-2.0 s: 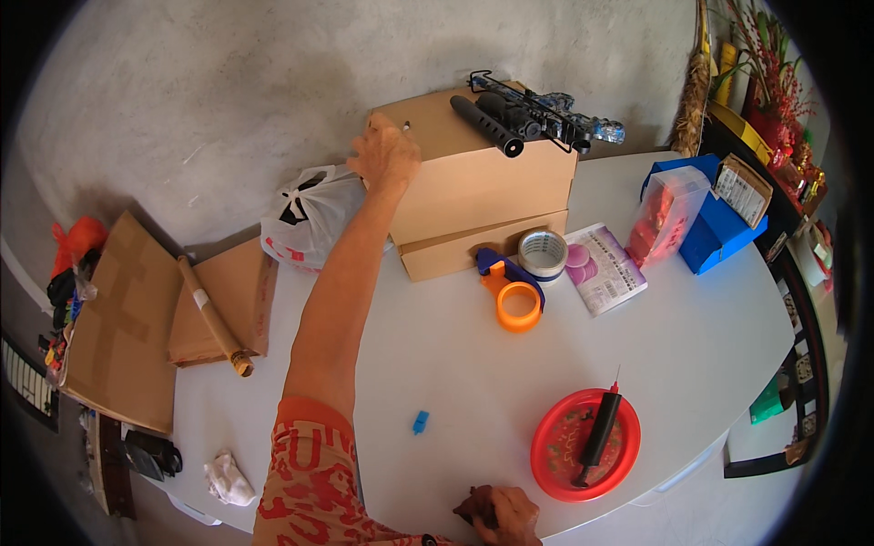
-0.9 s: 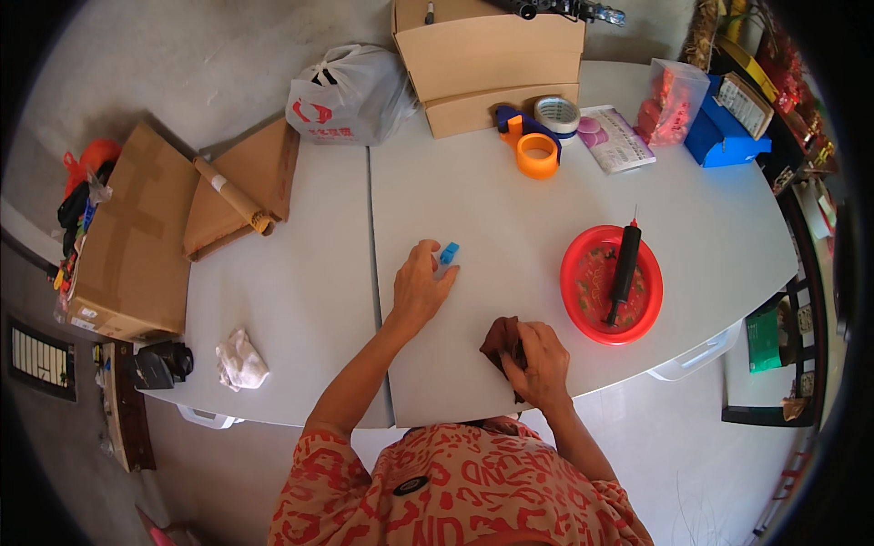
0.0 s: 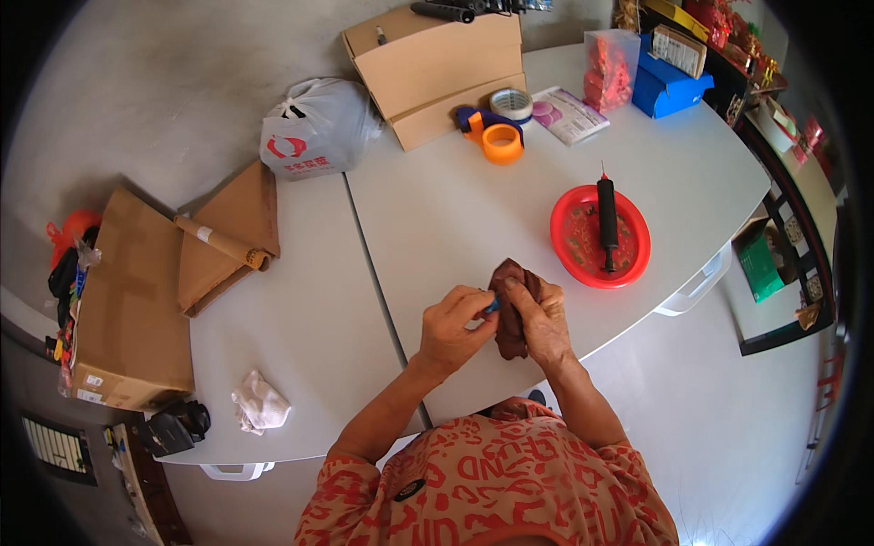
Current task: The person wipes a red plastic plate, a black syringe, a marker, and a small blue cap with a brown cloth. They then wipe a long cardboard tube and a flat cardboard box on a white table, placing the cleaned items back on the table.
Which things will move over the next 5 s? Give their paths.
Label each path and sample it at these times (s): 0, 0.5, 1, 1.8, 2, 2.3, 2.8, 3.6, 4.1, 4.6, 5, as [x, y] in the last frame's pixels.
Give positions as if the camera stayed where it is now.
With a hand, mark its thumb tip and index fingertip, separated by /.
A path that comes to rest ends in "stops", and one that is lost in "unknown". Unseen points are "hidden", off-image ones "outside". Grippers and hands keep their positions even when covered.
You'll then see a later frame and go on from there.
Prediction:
small blue cap: [492, 306] [488, 293] [485, 294] [480, 296] [478, 296] [468, 312] [456, 294] [479, 310] [480, 310] [482, 309] [502, 315]
brown cloth: [511, 306] [516, 294] [500, 305] [498, 320] [505, 316] [501, 325] [518, 309] [502, 326] [504, 331] [502, 324] [525, 326]
left hand: [492, 309]/[492, 296] [484, 303]/[481, 295] [469, 303]/[481, 308] [480, 314]/[480, 303] [479, 313]/[476, 301] [475, 316]/[471, 295] [453, 301]/[454, 275] [471, 322]/[473, 305] [473, 334]/[471, 321] [472, 321]/[461, 308] [495, 325]/[493, 304]
right hand: [508, 282]/[498, 286] [521, 272]/[511, 269] [489, 297]/[480, 288] [497, 298]/[487, 296] [514, 282]/[505, 283] [493, 304]/[485, 310] [509, 296]/[502, 295] [497, 306]/[493, 300] [491, 328]/[486, 322] [497, 313]/[489, 312] [528, 296]/[521, 309]

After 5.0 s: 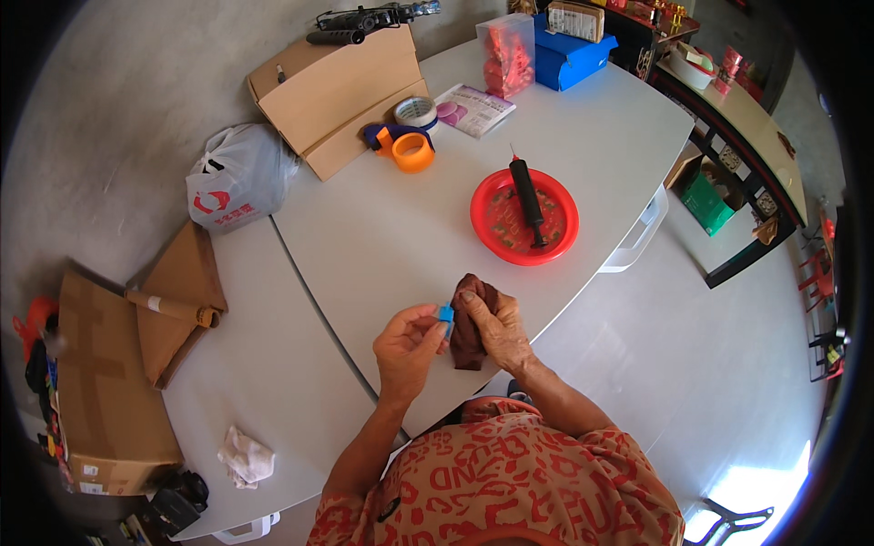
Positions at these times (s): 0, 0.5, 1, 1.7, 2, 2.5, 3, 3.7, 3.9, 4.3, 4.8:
small blue cap: [445, 315] [488, 214] [495, 227] [419, 238] [366, 230] [345, 199] [335, 181] stops
brown cloth: [470, 321] [596, 248] [585, 231] [515, 251] [457, 241] [419, 233] [407, 213] [407, 241] [400, 308] [368, 308] [344, 273]
red plastic plate: [524, 216] [524, 216] [524, 216] [446, 218] [388, 211] [368, 191] [355, 179] stops
left hand: [440, 327]/[434, 307] [493, 223]/[485, 205] [475, 226]/[450, 222] [410, 249]/[413, 255] [356, 237]/[360, 242] [335, 200]/[335, 200] [322, 193]/[314, 200] [275, 401]/[265, 398] [253, 422]/[243, 420] [247, 425]/[234, 420] [205, 294]/[219, 297]
right hand: [465, 291]/[462, 305] [589, 234]/[597, 221] [579, 224]/[583, 211] [497, 234]/[500, 223] [434, 228]/[443, 218] [403, 223]/[414, 211] [404, 218]/[406, 204] [415, 254]/[399, 236] [415, 318]/[389, 303] [371, 315]/[355, 299] [346, 279]/[334, 260]

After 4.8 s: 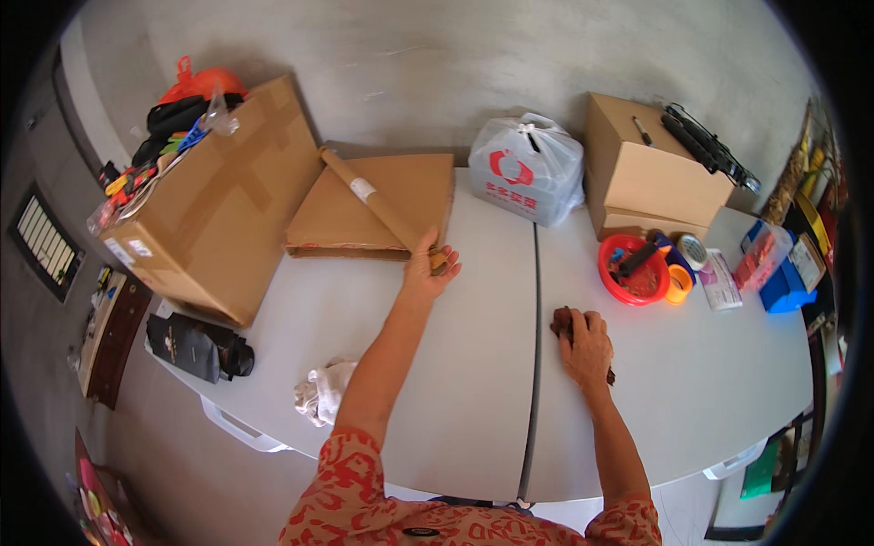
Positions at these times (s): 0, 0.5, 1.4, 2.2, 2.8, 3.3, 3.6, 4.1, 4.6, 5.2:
brown cloth: [569, 329] [569, 334] [603, 458] [659, 367] [675, 357] [668, 372] [615, 408] [660, 361] [686, 345] [615, 389]
long cardboard tube: [378, 206] [385, 232] [617, 415] [614, 415] [596, 416] [601, 415] [600, 412] [598, 409] [609, 408] [586, 411]
left hand: [433, 230]/[438, 243] [458, 385]/[440, 373] [501, 518]/[499, 490] [483, 486]/[495, 449] [468, 477]/[484, 447] [479, 471]/[492, 446] [482, 471]/[496, 443] [476, 471]/[489, 440] [524, 451]/[550, 422] [506, 462]/[525, 421]
right hand: [566, 335]/[572, 313] [564, 341]/[570, 321] [596, 466]/[604, 456] [657, 369]/[657, 369] [681, 354]/[680, 351] [660, 363]/[661, 364] [566, 417]/[574, 417] [669, 352]/[668, 340] [688, 341]/[689, 335] [622, 381]/[625, 375]

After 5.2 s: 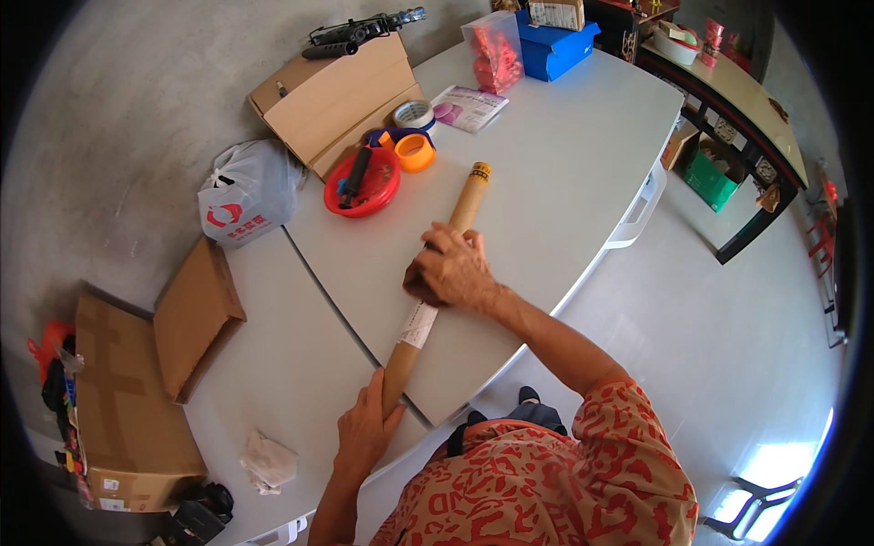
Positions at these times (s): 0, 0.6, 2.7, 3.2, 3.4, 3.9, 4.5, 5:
brown cloth: [429, 278] [464, 186] [468, 233] [466, 217] [461, 246] [446, 302] [493, 211] [448, 312]
long cardboard tube: [422, 317] [417, 321] [419, 316] [420, 315] [419, 314] [424, 332] [434, 316] [423, 347]
left hand: [402, 409]/[378, 371] [405, 399]/[376, 369] [403, 399]/[379, 370] [404, 398]/[379, 368] [405, 395]/[381, 368] [413, 403]/[392, 371] [406, 428]/[386, 391] [412, 426]/[389, 391]
right hand: [427, 268]/[425, 261] [462, 173]/[459, 167] [443, 197]/[438, 192] [446, 193]/[452, 176] [429, 242]/[433, 230] [417, 310]/[422, 304] [463, 191]/[465, 188] [414, 341]/[412, 329]

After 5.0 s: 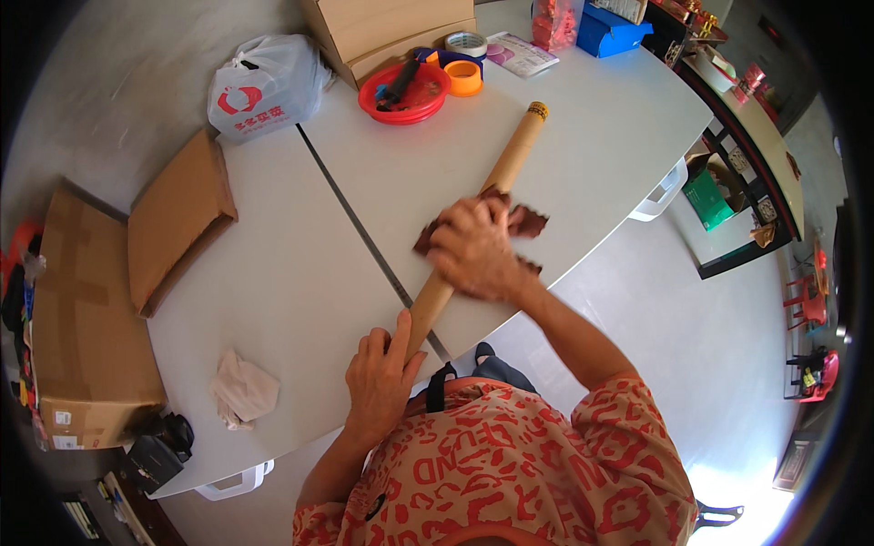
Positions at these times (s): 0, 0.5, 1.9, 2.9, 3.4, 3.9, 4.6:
brown cloth: [482, 238] [504, 228] [485, 242] [538, 232] [551, 207] [481, 272] [546, 233]
long cardboard tube: [448, 270] [457, 246] [461, 251] [414, 372] [423, 378] [423, 358] [493, 316]
left hand: [420, 358]/[404, 314] [416, 347]/[407, 327] [404, 369]/[413, 339] [427, 380]/[433, 316] [442, 385]/[437, 314] [440, 371]/[431, 302] [505, 313]/[501, 256]
right hand: [440, 262]/[438, 249] [487, 190]/[484, 182] [479, 196]/[486, 191] [537, 191]/[545, 186] [527, 190]/[540, 173] [457, 268]/[455, 250] [584, 184]/[543, 174]

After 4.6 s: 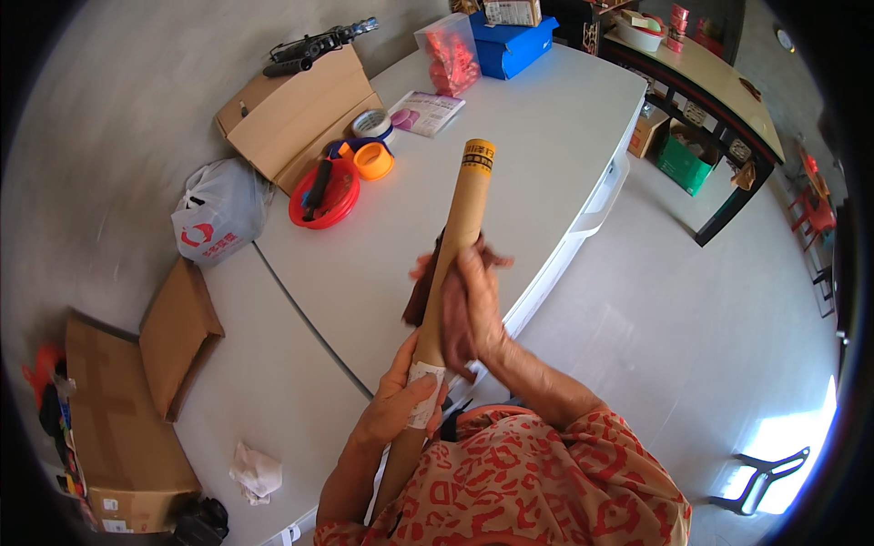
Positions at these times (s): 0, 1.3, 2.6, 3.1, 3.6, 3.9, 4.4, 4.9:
brown cloth: [455, 300] [454, 300] [442, 292] [467, 207] [446, 228] [426, 240] [351, 204] [360, 326]
long cardboard tube: [425, 386] [417, 401] [416, 387] [428, 395] [422, 361] [412, 327] [368, 268] [315, 304]
left hand: [431, 382]/[425, 330] [427, 405]/[419, 360] [411, 392]/[406, 349] [431, 401]/[423, 355] [424, 362]/[416, 321] [411, 320]/[401, 284] [426, 367]/[405, 340] [357, 401]/[330, 382]
right hand: [473, 243]/[444, 241] [438, 253]/[461, 229] [432, 307]/[474, 230] [462, 181]/[511, 146] [460, 194]/[439, 197] [410, 238]/[406, 224] [320, 216]/[332, 202] [362, 350]/[351, 307]

